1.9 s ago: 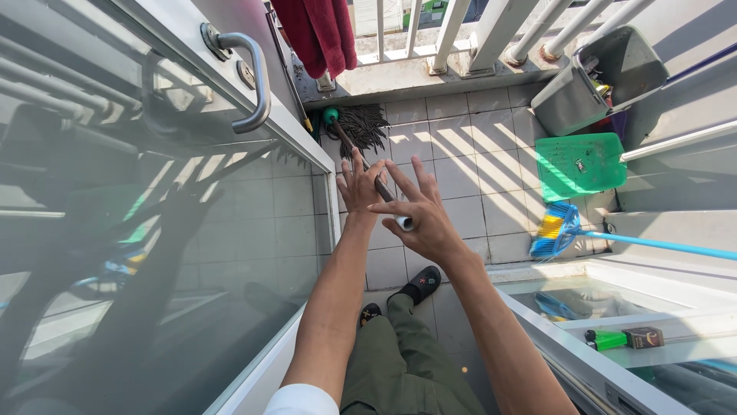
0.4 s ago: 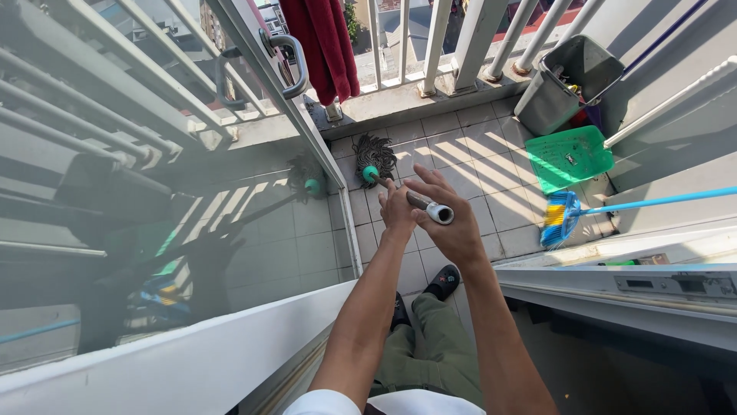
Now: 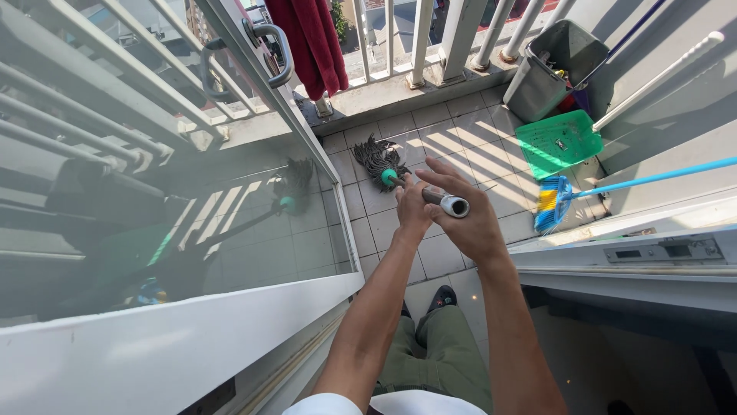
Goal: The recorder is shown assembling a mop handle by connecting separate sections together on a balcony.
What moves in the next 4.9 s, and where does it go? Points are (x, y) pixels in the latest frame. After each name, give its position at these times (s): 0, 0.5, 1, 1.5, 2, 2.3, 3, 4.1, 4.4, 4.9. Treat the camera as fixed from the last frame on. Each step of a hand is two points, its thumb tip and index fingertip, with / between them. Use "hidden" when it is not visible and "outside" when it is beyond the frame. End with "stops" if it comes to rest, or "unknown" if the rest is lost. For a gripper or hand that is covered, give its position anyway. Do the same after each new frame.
string mop with brown handle and green socket: (403, 184) (441, 218) (458, 285) (468, 297) (459, 260) (452, 217) (434, 136) (435, 143) (440, 167) (469, 218)
left hand: (438, 190)/(433, 184) (468, 226)/(463, 214) (483, 284)/(471, 264) (494, 298)/(485, 263) (478, 264)/(472, 233) (469, 231)/(465, 201) (450, 160)/(450, 147) (453, 174)/(449, 157) (464, 193)/(460, 179) (489, 246)/(491, 216)
right hand: (428, 212)/(418, 175) (469, 252)/(455, 212) (496, 349)/(486, 314) (499, 368)/(491, 338) (489, 319)/(488, 290) (478, 268)/(480, 233) (454, 176)/(453, 143) (447, 193)/(448, 165) (456, 223)/(455, 190) (485, 280)/(487, 245)

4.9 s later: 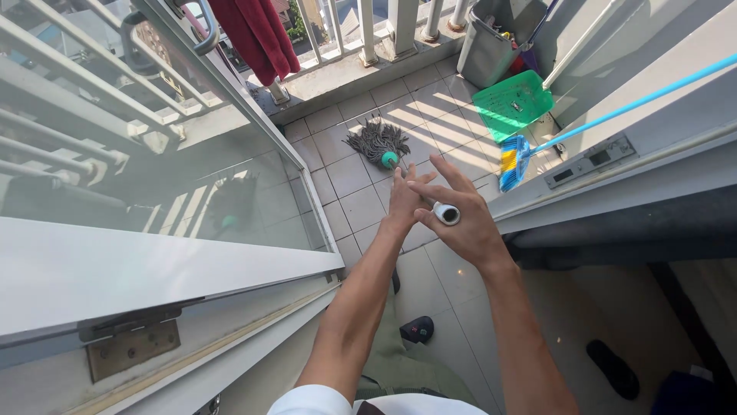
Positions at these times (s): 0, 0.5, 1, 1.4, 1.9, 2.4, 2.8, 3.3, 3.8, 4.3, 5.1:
string mop with brown handle and green socket: (405, 173) (423, 214) (429, 209) (431, 182) (439, 130) (434, 77) (422, 48) (417, 39) (417, 50) (416, 74) (436, 140)
left hand: (438, 202)/(436, 174) (457, 232)/(459, 205) (445, 230)/(443, 212) (450, 204)/(448, 190) (452, 159)/(450, 152) (444, 117)/(444, 108) (429, 92)/(432, 78) (426, 87)/(428, 71) (436, 90)/(431, 76) (437, 108)/(430, 93) (462, 173)/(454, 150)
right hand: (414, 219)/(409, 185) (435, 257)/(435, 222) (437, 259)/(436, 232) (449, 223)/(449, 201) (455, 159)/(454, 139) (446, 104)/(444, 85) (429, 71)/(423, 52) (419, 52)/(409, 36) (421, 77)/(419, 52) (418, 108)/(410, 74) (438, 174)/(435, 137)

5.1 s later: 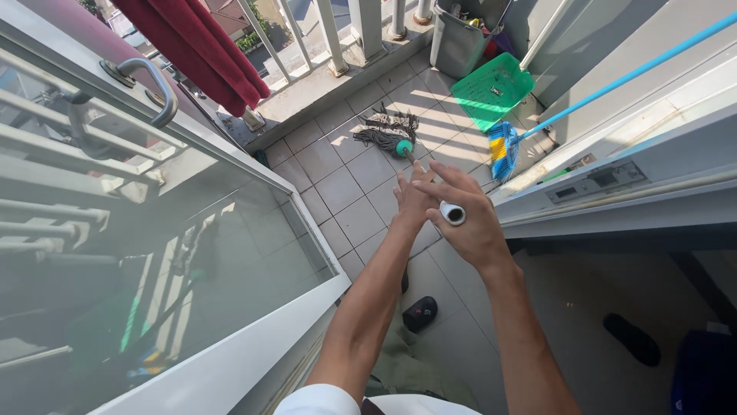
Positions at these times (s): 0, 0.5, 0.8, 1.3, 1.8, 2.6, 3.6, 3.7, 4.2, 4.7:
string mop with brown handle and green socket: (417, 168) (436, 188) (439, 189) (438, 148) (425, 71) (406, 32) (459, 79) (471, 90) (508, 105) (498, 75)
left hand: (450, 192)/(439, 167) (464, 213)/(459, 191) (453, 209)/(457, 194) (458, 180)/(459, 165) (443, 108)/(444, 99) (413, 85)/(416, 60) (495, 116)/(486, 108) (505, 123)/(489, 123) (528, 138)/(532, 120) (512, 111)/(522, 86)
right hand: (425, 218)/(416, 181) (441, 234)/(438, 199) (441, 233)/(439, 200) (450, 191)/(449, 164) (433, 93)/(434, 69) (400, 50)/(400, 31) (480, 87)/(491, 48) (494, 92)/(505, 52) (538, 89)/(544, 61) (534, 50)/(542, 37)

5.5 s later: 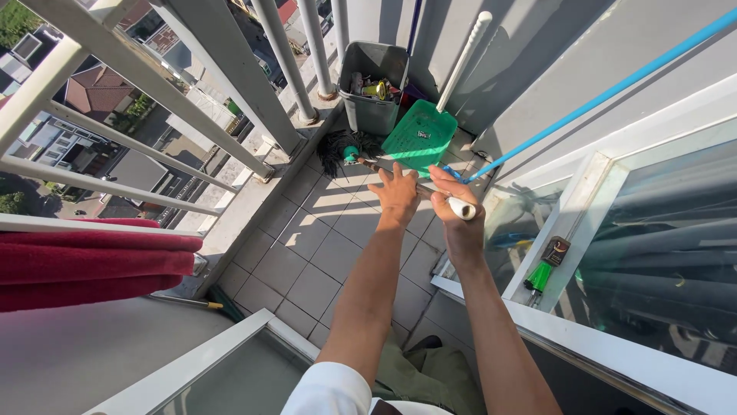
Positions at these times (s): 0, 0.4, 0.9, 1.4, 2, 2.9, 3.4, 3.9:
string mop with brown handle and green socket: (391, 174) (379, 182) (367, 213) (293, 263) (231, 297) (247, 282) (342, 225) (403, 202)
left hand: (414, 191)/(415, 176) (396, 198)/(405, 179) (391, 212)/(402, 184) (323, 245)/(328, 223) (266, 272)/(265, 251) (289, 249)/(290, 229) (382, 214)/(382, 187) (435, 203)/(430, 175)
right hand: (435, 198)/(434, 180) (420, 213)/(415, 192) (424, 207)/(420, 176) (327, 237)/(328, 201) (232, 258)/(234, 225) (231, 271)/(209, 230) (358, 216)/(358, 177) (430, 212)/(433, 180)

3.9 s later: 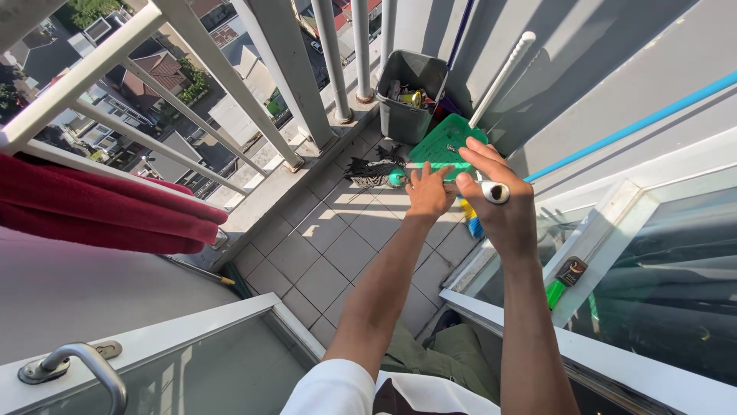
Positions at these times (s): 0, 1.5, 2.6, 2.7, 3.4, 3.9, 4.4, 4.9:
string mop with brown handle and green socket: (428, 182) (387, 338) outside outside (473, 364) (490, 359) (476, 404) outside
left hand: (454, 192)/(452, 165) (403, 307)/(390, 280) (396, 365)/(356, 338) (402, 354)/(360, 333) (491, 310)/(458, 274) (498, 311)/(479, 282) (483, 345)/(474, 320) (442, 401)/(432, 378)
right hand: (461, 180)/(465, 153) (452, 352)/(448, 294) outside outside (547, 401)/(544, 380) (544, 397)/(547, 364) outside outside

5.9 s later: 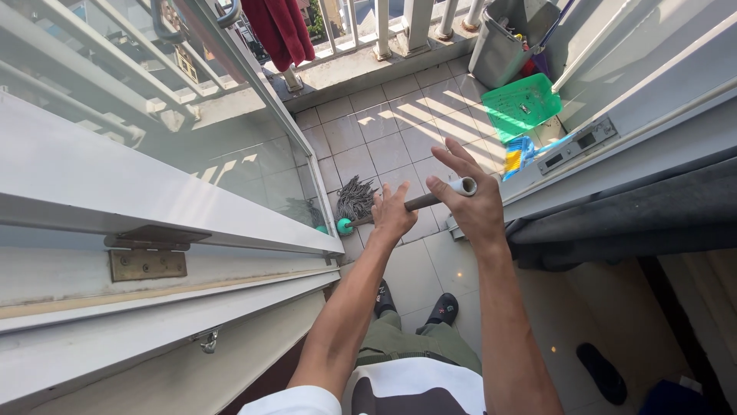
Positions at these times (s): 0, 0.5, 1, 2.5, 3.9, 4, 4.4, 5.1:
string mop with brown handle and green socket: (394, 209) (470, 215) (511, 229) (397, 289) (441, 317) (457, 316) (514, 316) (562, 315)
left hand: (416, 210)/(407, 181) (485, 214)/(487, 183) (528, 227)/(522, 190) (421, 278)/(429, 262) (443, 290)/(437, 274) (458, 289)/(448, 271) (512, 291)/(498, 265) (553, 300)/(552, 274)
right hand: (428, 181)/(435, 150) (525, 187)/(530, 161) (552, 221)/(559, 193) (445, 286)/(452, 264) (496, 337)/(488, 298) (518, 339)/(512, 297) (600, 353)/(601, 321) (674, 353)/(695, 316)

